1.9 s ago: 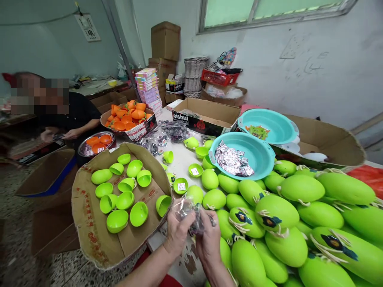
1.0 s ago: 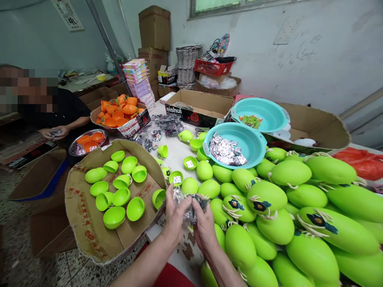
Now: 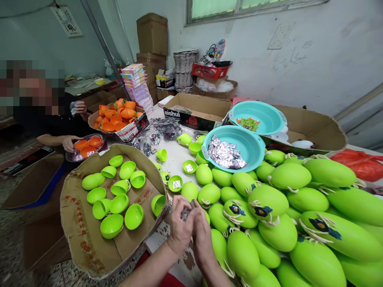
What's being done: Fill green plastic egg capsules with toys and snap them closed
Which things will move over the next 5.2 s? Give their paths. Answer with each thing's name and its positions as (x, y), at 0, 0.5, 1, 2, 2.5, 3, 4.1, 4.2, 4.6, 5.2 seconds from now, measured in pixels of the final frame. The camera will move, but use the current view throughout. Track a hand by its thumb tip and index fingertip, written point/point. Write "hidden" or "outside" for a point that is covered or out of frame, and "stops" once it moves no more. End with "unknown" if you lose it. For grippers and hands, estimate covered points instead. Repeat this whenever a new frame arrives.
toy in clear plastic bag: (187, 213) (202, 202) (209, 188) (210, 186) (214, 192) (206, 189) hidden hidden (204, 223) hidden
large green egg bottom half: (189, 167) (189, 167) (189, 167) (211, 193) (213, 205) (205, 202) (204, 242) (205, 243) (205, 228) (209, 236)
large green egg top half with claws: (162, 155) (162, 155) (162, 155) (162, 155) (173, 159) (190, 164) (187, 226) (189, 228) (185, 216) (191, 226)
left hand: (196, 208)/(193, 212) (212, 198)/(214, 199) (206, 172)/(212, 173) (208, 173)/(213, 174) (180, 152)/(171, 144) (180, 165)/(192, 151) (187, 243)/(196, 213) (187, 248)/(200, 220) (193, 219)/(190, 200) (197, 237)/(198, 211)

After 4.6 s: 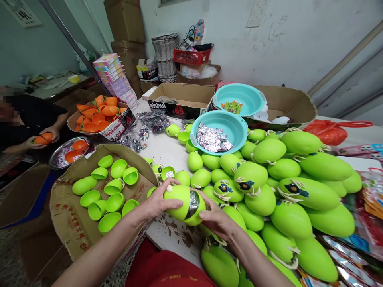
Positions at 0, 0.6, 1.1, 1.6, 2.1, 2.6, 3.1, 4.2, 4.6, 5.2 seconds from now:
large green egg bottom half: (197, 208) (203, 213) (204, 214) (207, 218) (209, 216) (208, 222) (227, 223) (224, 209) (222, 216) (229, 204)
large green egg top half with claws: (177, 202) (185, 208) (185, 210) (187, 214) (187, 211) (188, 217) (199, 218) (202, 202) (200, 209) (210, 197)
left hand: (182, 203)/(179, 186) (187, 217)/(187, 195) (187, 217)/(187, 196) (191, 213)/(184, 200) (191, 213)/(185, 196) (196, 213)/(188, 201) (198, 211)/(189, 201) (210, 210)/(202, 188) (209, 218)/(200, 195) (218, 190)/(207, 181)
right hand: (201, 212)/(188, 190) (193, 224)/(188, 195) (194, 227)/(189, 196) (197, 240)/(194, 198) (196, 230)/(194, 196) (197, 221)/(195, 201) (207, 264)/(212, 199) (215, 204)/(211, 197) (212, 209)/(208, 203) (218, 199)/(214, 195)

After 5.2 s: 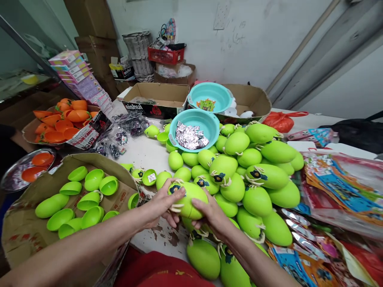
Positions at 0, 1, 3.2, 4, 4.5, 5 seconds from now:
large green egg bottom half: (199, 202) (231, 214) hidden hidden hidden hidden
large green egg top half with claws: (181, 198) (210, 208) hidden hidden hidden hidden
shallow cardboard tray: (71, 215) (71, 215) (65, 240) (26, 232) (58, 174) (57, 154)
bunch of small green egg shells: (84, 202) (84, 202) (51, 236) (50, 209) (129, 153) (129, 153)
left hand: (187, 190)/(182, 181) (214, 227)/(222, 201) outside/(25, 283) (17, 160)/(34, 148) (85, 109)/(81, 103) (65, 96)/(65, 91)
right hand: (191, 198)/(190, 193) (242, 213)/(216, 192) (131, 230)/(148, 205) (117, 231)/(120, 216) (109, 204)/(110, 194) (111, 201)/(112, 183)

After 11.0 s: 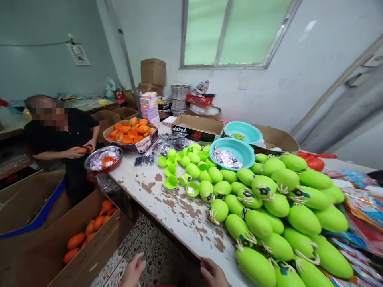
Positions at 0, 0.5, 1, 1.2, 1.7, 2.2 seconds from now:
small green egg top half: hidden hidden (196, 170) (198, 163) (188, 202) (188, 205)
small green egg bottom half: hidden hidden (198, 172) (201, 165) (198, 215) (202, 216)
right hand: (201, 268)/(197, 260) (197, 229)/(197, 228) (194, 229)/(194, 233) (196, 216)/(198, 219) (200, 211)/(204, 213) (213, 218)/(206, 216)

